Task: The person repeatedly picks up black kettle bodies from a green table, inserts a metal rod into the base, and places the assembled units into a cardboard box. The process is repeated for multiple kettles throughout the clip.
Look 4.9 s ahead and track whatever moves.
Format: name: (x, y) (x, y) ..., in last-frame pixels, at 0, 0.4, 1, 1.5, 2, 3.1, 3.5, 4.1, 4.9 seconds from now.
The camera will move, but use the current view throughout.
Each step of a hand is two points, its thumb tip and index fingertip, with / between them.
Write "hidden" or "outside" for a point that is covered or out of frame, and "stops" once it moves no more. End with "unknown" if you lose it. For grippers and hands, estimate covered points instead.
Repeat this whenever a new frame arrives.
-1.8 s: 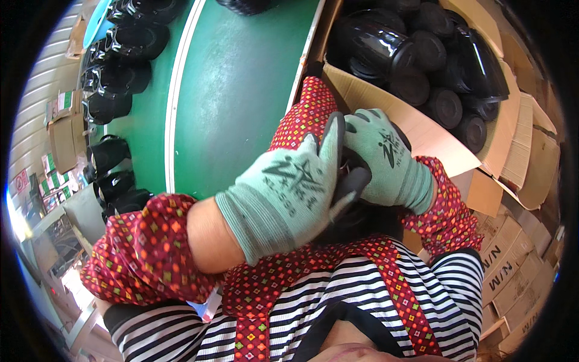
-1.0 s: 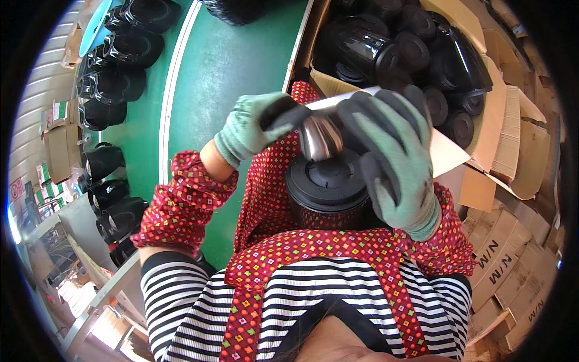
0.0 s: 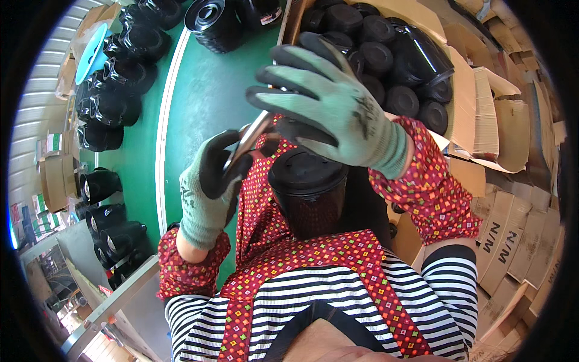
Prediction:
metal T-handle wrench: (257, 132) (297, 171) (297, 151) (297, 137) (298, 121) (303, 141) (272, 115) (205, 166) (210, 167)
glossy black kettle: (309, 192) (309, 192) (309, 192) (309, 192) (309, 192) (309, 192) (309, 192) (303, 188) (142, 140)
left hand: (240, 160)/(233, 135) (295, 195)/(318, 129) (334, 199)/(339, 180) (344, 231)/(359, 187) (369, 190)/(375, 162) (249, 197)/(260, 204) (246, 145)/(247, 161) (256, 187)/(239, 157) (124, 188)/(133, 175)
right hand: (294, 133)/(264, 98) (288, 119)/(277, 100) (299, 140)/(287, 126) (299, 150)/(285, 135) (303, 139)/(289, 126) (316, 153)/(315, 135) (326, 102)/(312, 87) (339, 159)/(341, 128) (165, 106)/(168, 112)

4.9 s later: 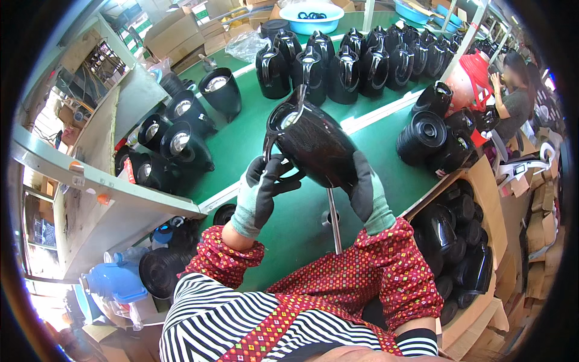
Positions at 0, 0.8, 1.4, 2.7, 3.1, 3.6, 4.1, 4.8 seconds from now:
glossy black kettle: (314, 143) (294, 104) stops
glossy black kettle: (221, 93) (218, 95) (260, 158) (335, 224) (289, 195) (336, 214) (353, 274) (363, 292)
round black base cap: (428, 130) (428, 130) (428, 130) (429, 129) (428, 138) (406, 277) (433, 319) (425, 335)
left hand: (275, 158)/(283, 155) (222, 98)/(205, 86) (257, 191)/(254, 177) (326, 207)/(347, 201) (306, 189)/(330, 185) (367, 255)/(380, 232) (359, 276)/(375, 268) (342, 283)/(360, 272)
right hand: (360, 155)/(346, 153) (401, 231)/(388, 225) (332, 211)/(345, 182) (429, 141)/(429, 156) (435, 146)/(438, 155) (421, 267)/(404, 249) (431, 308)/(434, 277) (384, 343)/(420, 295)

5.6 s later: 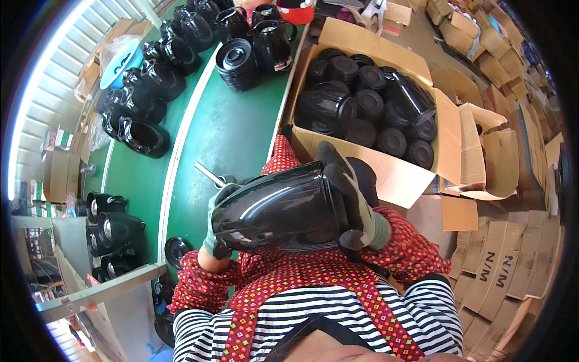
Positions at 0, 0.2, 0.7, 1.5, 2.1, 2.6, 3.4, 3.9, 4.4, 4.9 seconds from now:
metal T-handle wrench: (222, 183) (222, 183) (222, 183) (222, 183) (222, 183) (222, 183) (239, 155) (312, 169) (312, 156) (315, 162)
glossy black kettle: (279, 210) (292, 216) (285, 214) (287, 201) (287, 221) (327, 192) (314, 183) stops
round black base cap: (337, 201) (348, 202) (348, 210) (348, 193) (337, 214) (368, 150) (303, 164) stops
left hand: (255, 211)/(246, 189) (251, 212)/(236, 193) (256, 214)/(242, 188) (259, 203)/(255, 176) (270, 191)/(293, 184) (296, 225)/(299, 199) (224, 182)/(227, 154) (305, 189)/(330, 153) (368, 207)/(368, 183) (353, 219)/(353, 201)
right hand: (341, 208)/(324, 152) (336, 188)/(315, 156) (337, 182)/(331, 151) (342, 193)/(323, 157) (326, 264)/(314, 197) (367, 136)/(341, 125) (304, 165)/(287, 141) (308, 157)/(301, 148) (297, 175)/(281, 157) (304, 176)/(295, 156)

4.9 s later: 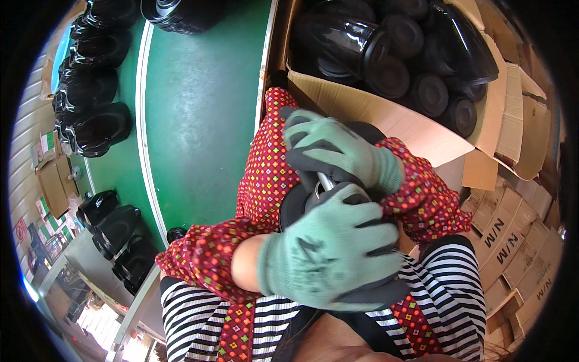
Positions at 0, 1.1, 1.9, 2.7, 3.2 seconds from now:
metal T-handle wrench: (326, 185) (323, 183) (207, 146) (201, 161) (201, 161)
glossy black kettle: (297, 213) (297, 213) (324, 231) (97, 158) (84, 143)
round black base cap: (299, 204) (299, 204) (349, 211) hidden hidden
left hand: (369, 295)/(376, 262) (305, 180)/(317, 149) (207, 149)/(200, 149) (98, 167)/(103, 165) (94, 148)/(88, 166)
right hand: (308, 178)/(291, 157) (345, 198)/(340, 138) (347, 196)/(361, 171) (243, 158)/(227, 136) (236, 155)/(229, 142)

